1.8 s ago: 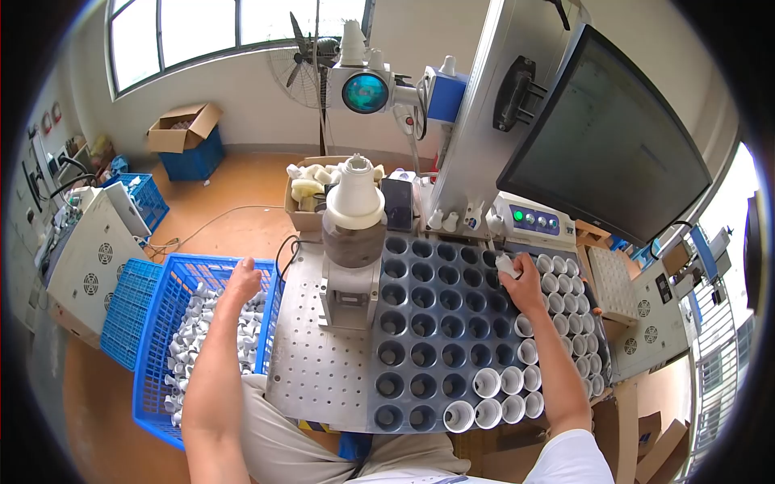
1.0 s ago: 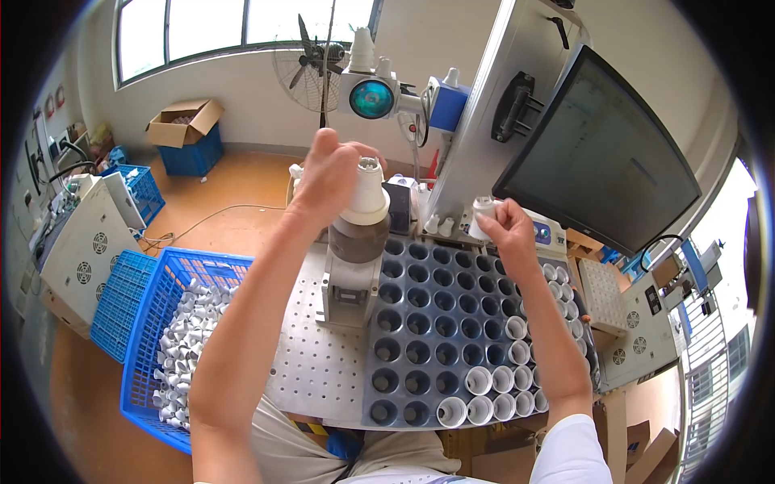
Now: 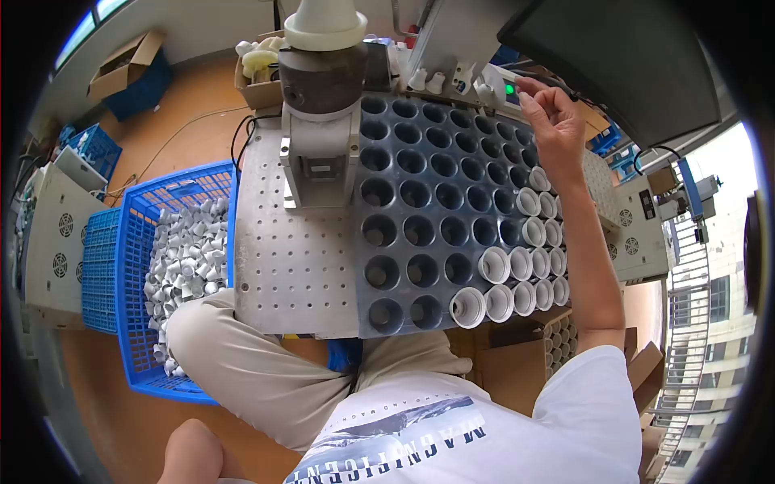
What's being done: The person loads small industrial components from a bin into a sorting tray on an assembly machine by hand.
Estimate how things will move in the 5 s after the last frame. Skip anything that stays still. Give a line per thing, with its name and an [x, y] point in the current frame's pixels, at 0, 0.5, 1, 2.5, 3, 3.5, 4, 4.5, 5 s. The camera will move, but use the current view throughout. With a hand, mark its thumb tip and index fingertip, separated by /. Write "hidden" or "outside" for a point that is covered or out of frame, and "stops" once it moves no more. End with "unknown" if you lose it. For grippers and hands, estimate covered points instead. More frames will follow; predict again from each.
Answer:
white plastic lamp cup: [325, 10] [325, 10] [325, 10] [325, 10] [325, 10] [180, 11] hidden hidden hidden
white plastic lamp cup: [540, 179] [545, 179] [540, 174] [446, 142] [457, 135] outside [325, 3] stops
white plastic lamp cup: [467, 307] [467, 307] [467, 307] [467, 307] [467, 307] [467, 307] [467, 307] [479, 303] [476, 131]
left hand: outside outside/[361, 481] outside/[165, 442] [159, 42]/[151, 60] outside outside/[172, 6] [103, 269]/[103, 277] [176, 151]/[172, 153] [191, 194]/[193, 192]
right hand: [526, 97]/[532, 111] [550, 183]/[550, 170] [537, 183]/[536, 165] [452, 154]/[461, 134] [456, 144]/[466, 134] outside/[392, 7] [416, 86]/[426, 76] [497, 317]/[476, 288] [472, 139]/[493, 133]

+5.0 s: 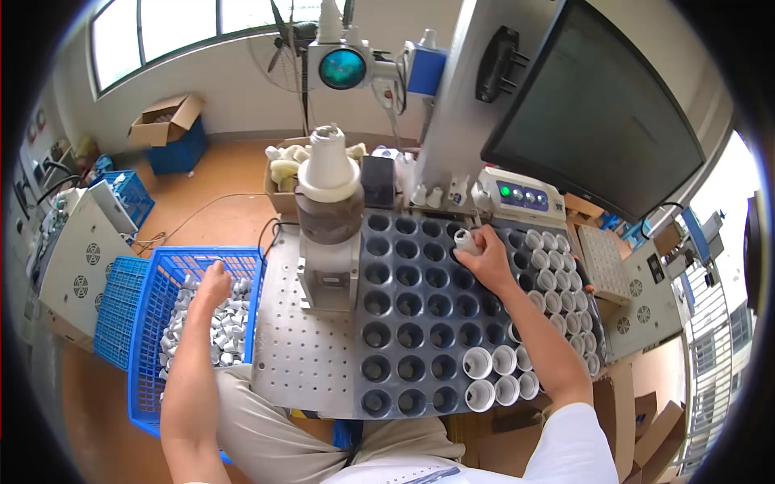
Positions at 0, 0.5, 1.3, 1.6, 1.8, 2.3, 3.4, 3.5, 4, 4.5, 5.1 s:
white plastic lamp cup: [466, 243] [465, 246] [466, 247] [466, 247] [466, 247] [445, 176] [328, 156] stops
white plastic lamp cup: [481, 394] [481, 394] [481, 394] [481, 394] [481, 394] [481, 394] [481, 394] [479, 394] [431, 280] [440, 299] [450, 293]
white plastic lamp cup: [477, 362] [477, 362] [477, 362] [477, 362] [477, 362] [477, 362] [477, 362] [477, 362] [432, 256] [427, 272] [431, 274]
left hand: [222, 277]/[223, 275] [229, 277]/[232, 277] [229, 278]/[231, 276] [229, 279]/[230, 276] [230, 272]/[233, 272] [299, 133]/[313, 145] [214, 269]/[212, 264] [216, 269]/[215, 265] [221, 276]/[219, 272] [222, 280]/[222, 280] [222, 276]/[221, 273]

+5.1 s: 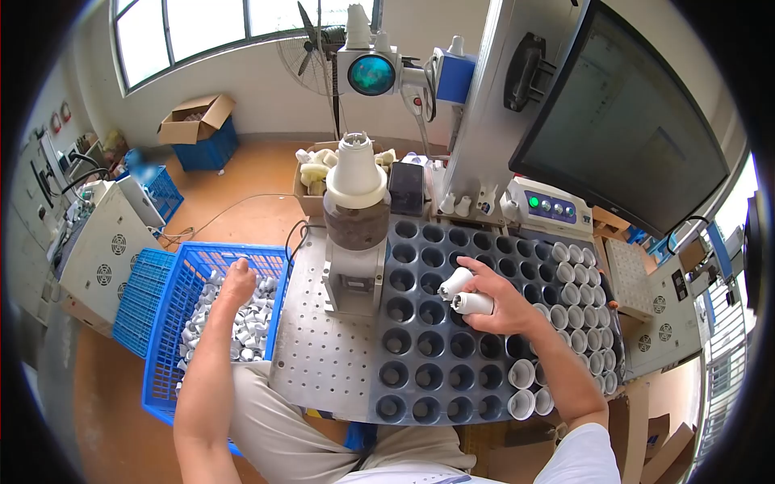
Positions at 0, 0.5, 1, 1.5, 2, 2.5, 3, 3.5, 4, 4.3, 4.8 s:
white plastic lamp cup: [356, 163] [356, 163] [356, 163] [356, 163] [228, 178] hidden hidden hidden hidden hidden hidden
white plastic lamp cup: [473, 304] [494, 270] [495, 236] [472, 187] [359, 163] stops
white plastic lamp cup: [455, 283] [460, 286] [460, 286] [460, 286] [460, 286] [460, 286] [463, 251] stops
left hand: [248, 274]/[247, 271] [254, 214]/[246, 220] [277, 141]/[292, 135] [302, 127]/[341, 129] [197, 154]/[220, 165] [242, 263]/[238, 259] [224, 271]/[220, 267] [228, 289]/[229, 284] stops
right hand: [472, 320]/[463, 298] [489, 287]/[487, 264] [495, 244]/[498, 220] [475, 193]/[478, 167] [353, 169]/[356, 152] [427, 256]/[418, 223] [460, 263]/[462, 243] stops

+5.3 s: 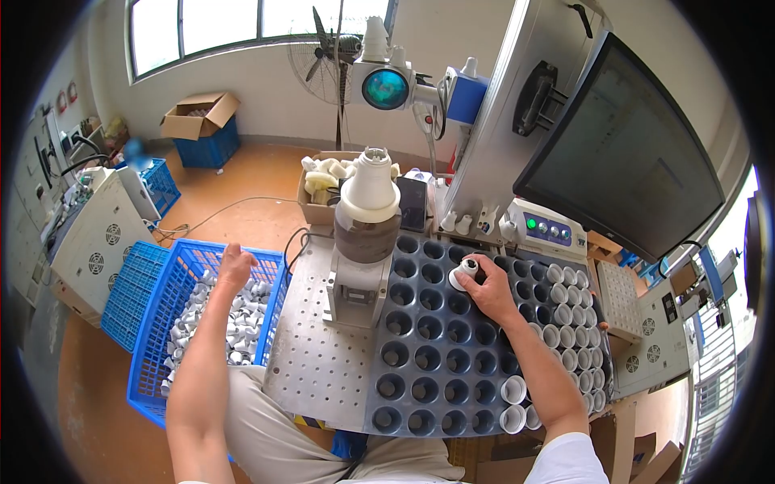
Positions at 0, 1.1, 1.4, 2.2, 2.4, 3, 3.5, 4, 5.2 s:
white plastic lamp cup: [464, 275] [369, 178] [371, 178] [371, 177] [371, 177] [371, 177] [371, 177] [371, 177] [275, 170]
white plastic lamp cup: hidden hidden hidden [532, 334] [539, 310] [469, 272] [465, 273] [464, 273] [379, 177]
left hand: [241, 256]/[242, 254] [225, 261]/[220, 260] [229, 274]/[225, 268] [229, 273]/[229, 268] [228, 280]/[228, 276] [236, 286]/[235, 281] [242, 287]/[241, 283] [243, 275]/[243, 272] [254, 136]/[268, 160]
right hand: [461, 275]/[466, 263] [353, 183]/[365, 175] [358, 191]/[383, 177] [528, 348]/[531, 322] [540, 323]/[539, 300] [462, 284]/[479, 278] [460, 280]/[466, 268] [459, 281]/[467, 269] [382, 175]/[413, 198]

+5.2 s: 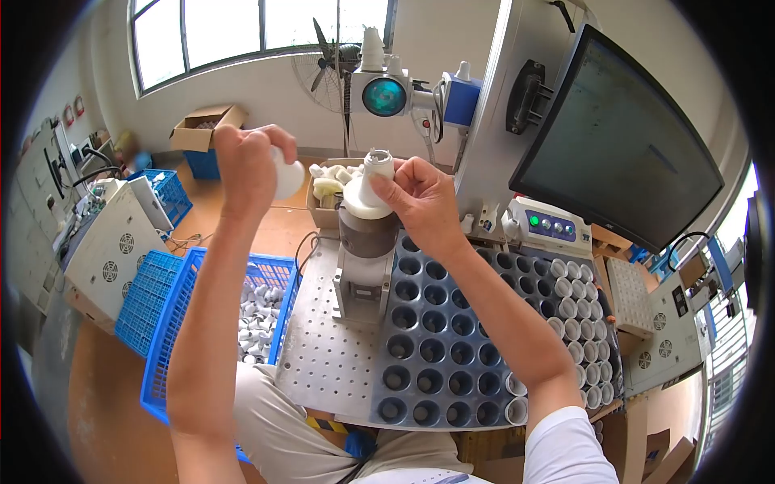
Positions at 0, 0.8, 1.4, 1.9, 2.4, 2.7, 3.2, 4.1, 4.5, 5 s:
white plastic lamp cup: [377, 178] [371, 177] [371, 177] [371, 177] [371, 177] [371, 177] [371, 177] [350, 170] hidden hidden
white plastic lamp cup: [516, 382] [517, 379] [544, 342] [541, 345] [435, 273] [461, 272] [477, 246] [403, 171] [370, 179] [370, 179]
white plastic lamp cup: [537, 353] [537, 353] [537, 353] [496, 328] [445, 296] [455, 299] stops
left hand: [264, 145]/[277, 166] [244, 265]/[239, 260] [242, 273]/[240, 269] [249, 280]/[248, 274] [246, 279]/[246, 278] [251, 263]/[250, 260] [276, 191]/[295, 188] [321, 142]/[340, 163] [242, 248]/[240, 250] [252, 270]/[249, 265]
right hand: [378, 175]/[407, 195] [518, 390]/[514, 357] [543, 350]/[545, 334] [538, 353]/[541, 328] [438, 293]/[444, 267] [451, 280]/[454, 261] [465, 254]/[473, 232] [402, 173]/[407, 153] [365, 191]/[374, 168] [467, 310]/[454, 286]

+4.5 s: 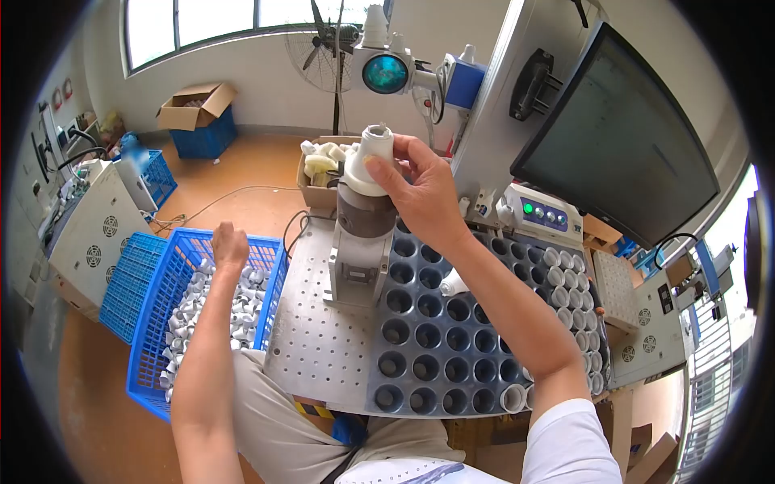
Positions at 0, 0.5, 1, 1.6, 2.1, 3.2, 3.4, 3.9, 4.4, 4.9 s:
white plastic lamp cup: [374, 154] [375, 153] [375, 153] [375, 153] [375, 153] [375, 153] [375, 153] [300, 144] hidden hidden
white plastic lamp cup: [454, 283] [458, 284] [432, 247] [432, 250] [431, 252] [430, 251] [437, 238] [386, 147] [372, 148] [332, 111]
left hand: [230, 228]/[227, 229] [239, 250]/[235, 245] [237, 262]/[236, 259] [243, 266]/[244, 262] [245, 266]/[246, 266] [246, 241]/[245, 237] [268, 180]/[267, 178] [289, 117]/[303, 141] [250, 246]/[242, 239] [249, 243]/[239, 233]
right hand: [372, 165]/[379, 142] [466, 295]/[453, 270] [428, 252]/[429, 236] [433, 251]/[436, 234] [434, 252]/[437, 236] [434, 250]/[437, 237] [443, 234]/[444, 226] [398, 140]/[398, 129] [387, 186]/[406, 159] [517, 416]/[506, 387]

